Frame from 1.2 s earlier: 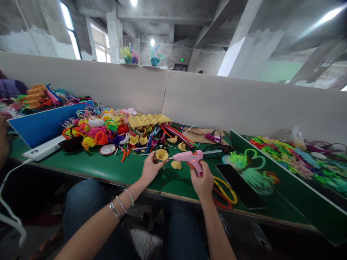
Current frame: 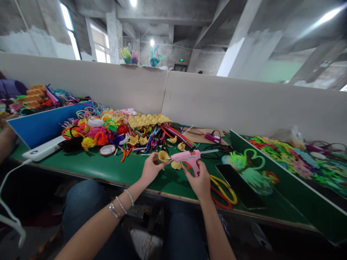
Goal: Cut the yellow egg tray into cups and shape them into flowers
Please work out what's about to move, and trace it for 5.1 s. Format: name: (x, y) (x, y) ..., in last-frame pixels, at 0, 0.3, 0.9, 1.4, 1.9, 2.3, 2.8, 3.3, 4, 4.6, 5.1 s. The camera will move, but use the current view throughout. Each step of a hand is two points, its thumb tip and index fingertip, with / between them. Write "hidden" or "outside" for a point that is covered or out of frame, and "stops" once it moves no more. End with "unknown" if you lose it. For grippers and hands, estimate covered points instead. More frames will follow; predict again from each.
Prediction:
right hand: (184, 166)/(193, 160) (183, 167)/(192, 160) (185, 166)/(193, 160) (185, 166)/(193, 160) (186, 166)/(193, 160) (186, 166)/(193, 161) (187, 166)/(193, 161) (188, 166)/(194, 161) (191, 167)/(196, 161) stops

